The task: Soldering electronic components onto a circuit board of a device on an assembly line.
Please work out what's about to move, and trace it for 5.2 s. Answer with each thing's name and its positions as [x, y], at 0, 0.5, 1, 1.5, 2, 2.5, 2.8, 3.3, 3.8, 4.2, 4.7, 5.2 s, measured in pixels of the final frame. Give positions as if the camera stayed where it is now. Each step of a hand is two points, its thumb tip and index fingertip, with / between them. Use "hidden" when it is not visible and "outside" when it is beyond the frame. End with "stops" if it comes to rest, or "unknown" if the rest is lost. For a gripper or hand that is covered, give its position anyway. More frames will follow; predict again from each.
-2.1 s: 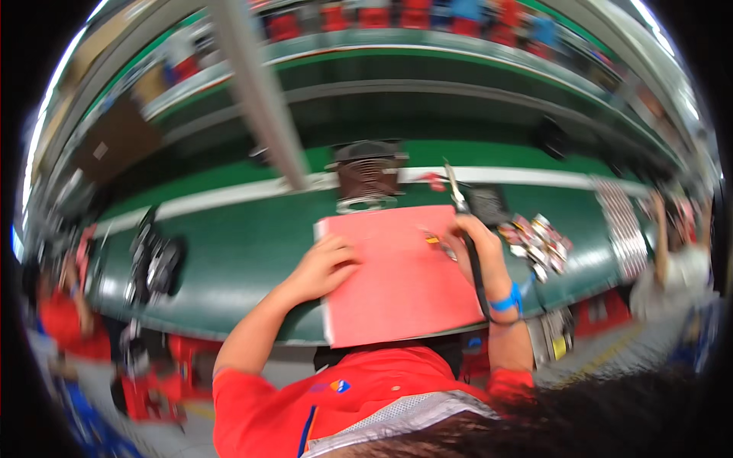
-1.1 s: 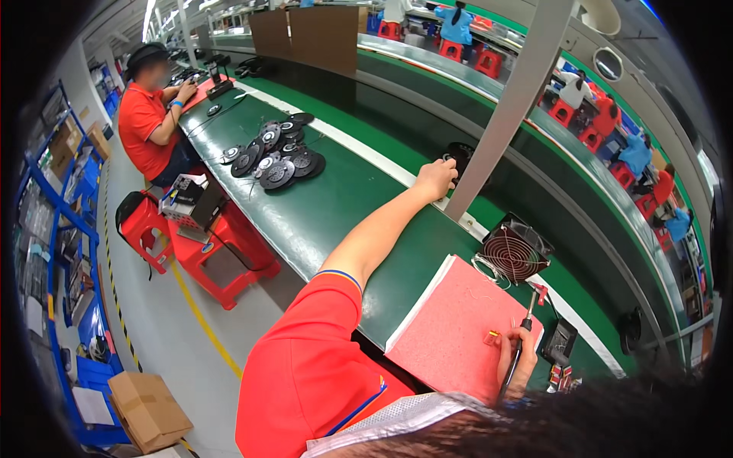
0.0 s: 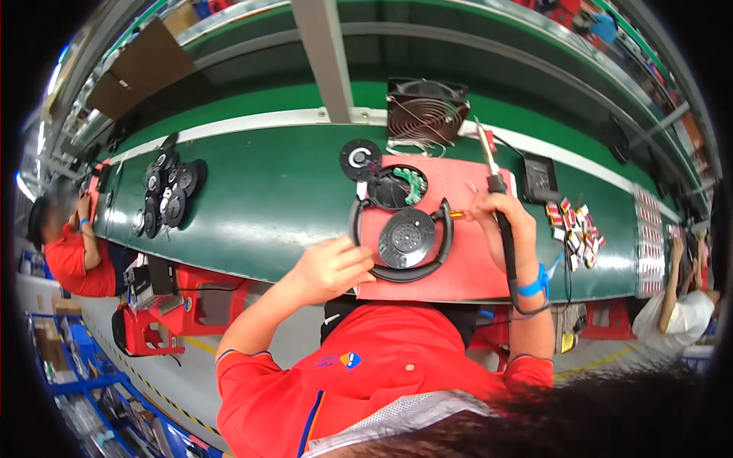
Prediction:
soldering iron with black handle: [497, 191] [451, 188] [448, 188] [477, 217] [464, 218] [461, 218] [460, 218] [459, 219] [458, 220] [457, 220] [468, 219] [469, 220]
small red and yellow battery: [457, 214] [422, 207] [389, 201] [384, 192] stops
left hand: [366, 274]/[370, 262] [418, 210]/[418, 201] [406, 203]/[404, 202] [397, 194]/[392, 192] [400, 195]/[394, 193] unknown
right hand: [475, 210]/[479, 204] [427, 208]/[432, 192] [427, 211]/[432, 194] [464, 207]/[461, 208] [450, 201]/[446, 208] [446, 201]/[444, 208] [445, 201]/[444, 209] [445, 203]/[443, 211] [439, 203]/[441, 213] [438, 204]/[441, 212] [458, 202]/[454, 210] [461, 202]/[455, 211]

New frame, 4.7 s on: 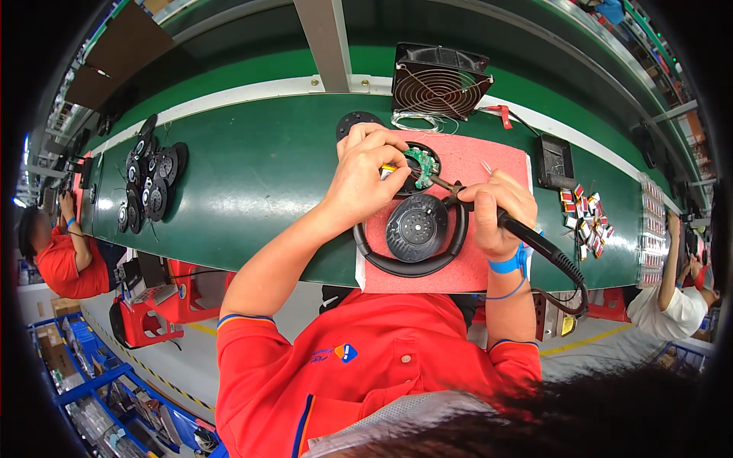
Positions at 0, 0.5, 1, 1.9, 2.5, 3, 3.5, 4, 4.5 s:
soldering iron with black handle: [486, 207] [487, 208] [475, 207] [486, 207] [498, 204] [482, 205] [652, 135] [567, 83] [576, 96]
black headphones with open earcup: [412, 214] [413, 214] [412, 214] [416, 211] [416, 211] [412, 197] [594, 100] [553, 68] [554, 75]
left hand: [404, 173]/[400, 170] [407, 175]/[404, 171] [408, 173]/[404, 170] [413, 171]/[406, 171] [414, 164]/[407, 162] [350, 129]/[344, 130] [346, 140]/[341, 140] [346, 141]/[340, 143] [355, 152]/[351, 153]
right hand: [477, 189]/[469, 195] [480, 188]/[470, 196] [462, 187]/[458, 195] [479, 187]/[469, 193] [474, 224]/[481, 217] [460, 244]/[469, 239] [615, 190]/[628, 179] [553, 90]/[559, 78] [568, 136]/[568, 116]

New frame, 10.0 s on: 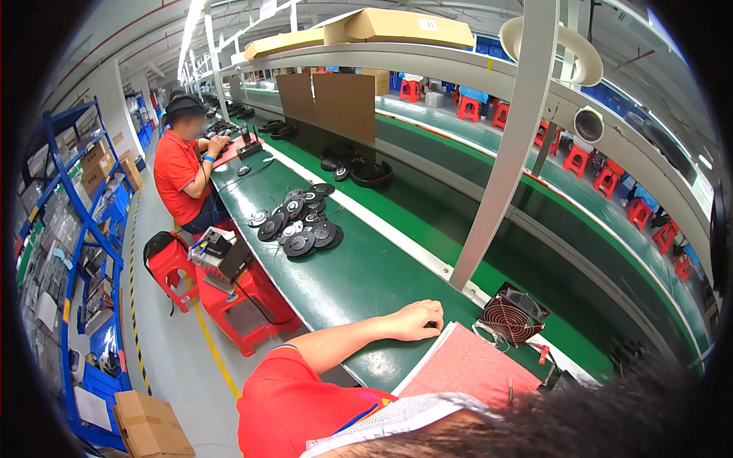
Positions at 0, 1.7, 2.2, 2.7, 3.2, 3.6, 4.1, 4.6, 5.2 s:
soldering iron with black handle: hidden hidden hidden hidden [536, 407] [523, 405] [531, 387] outside [579, 438]
left hand: [437, 333]/[436, 330] [437, 335]/[435, 332] [427, 323]/[440, 327] [424, 327]/[424, 327] [420, 314]/[423, 319] [421, 323]/[427, 328] [420, 326]/[427, 333] [421, 339]/[426, 347] [419, 331]/[423, 339]
right hand: [522, 400]/[531, 390] [518, 405]/[529, 393] [523, 402]/[534, 391] [520, 407]/[530, 395] [515, 406]/[527, 394] [509, 410]/[518, 400] [521, 393]/[530, 386] [577, 446]/[592, 446] [573, 428]/[586, 427]

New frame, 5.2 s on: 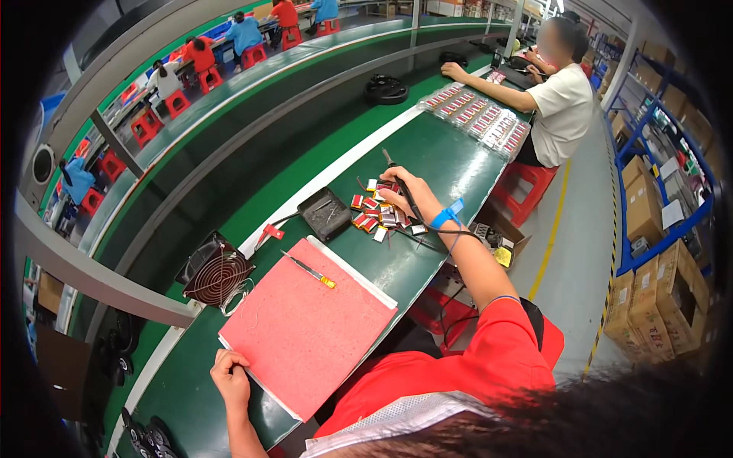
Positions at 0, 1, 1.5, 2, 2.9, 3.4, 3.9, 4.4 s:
soldering iron with black handle: [400, 183] [419, 243] [534, 264] [519, 233] [515, 241] [515, 241] [515, 241] hidden
left hand: [235, 367]/[242, 365] [152, 335]/[154, 330] [153, 332]/[157, 327] [155, 331]/[157, 326] [146, 331]/[148, 327] [146, 333]/[148, 330] [152, 335]/[153, 330] [165, 332]/[167, 328]
right hand: [381, 194]/[387, 176] [406, 243]/[405, 231] [540, 257]/[535, 257] [512, 226]/[512, 234] [506, 292]/[504, 290] [506, 324]/[521, 302] [515, 322]/[527, 303] [537, 396]/[410, 428]

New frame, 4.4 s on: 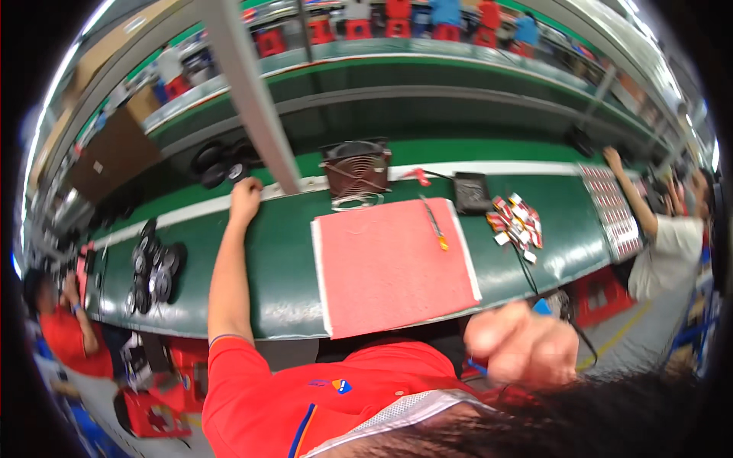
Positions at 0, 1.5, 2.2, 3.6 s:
black headphones with open earcup: [211, 164] [211, 164] [211, 164] [247, 155]
left hand: [253, 191]/[257, 189] [243, 186]/[251, 181] [237, 188]/[245, 183] [242, 178]/[244, 164]
right hand: [587, 402]/[530, 356] [351, 272]/[246, 237] [322, 285]/[257, 183] outside

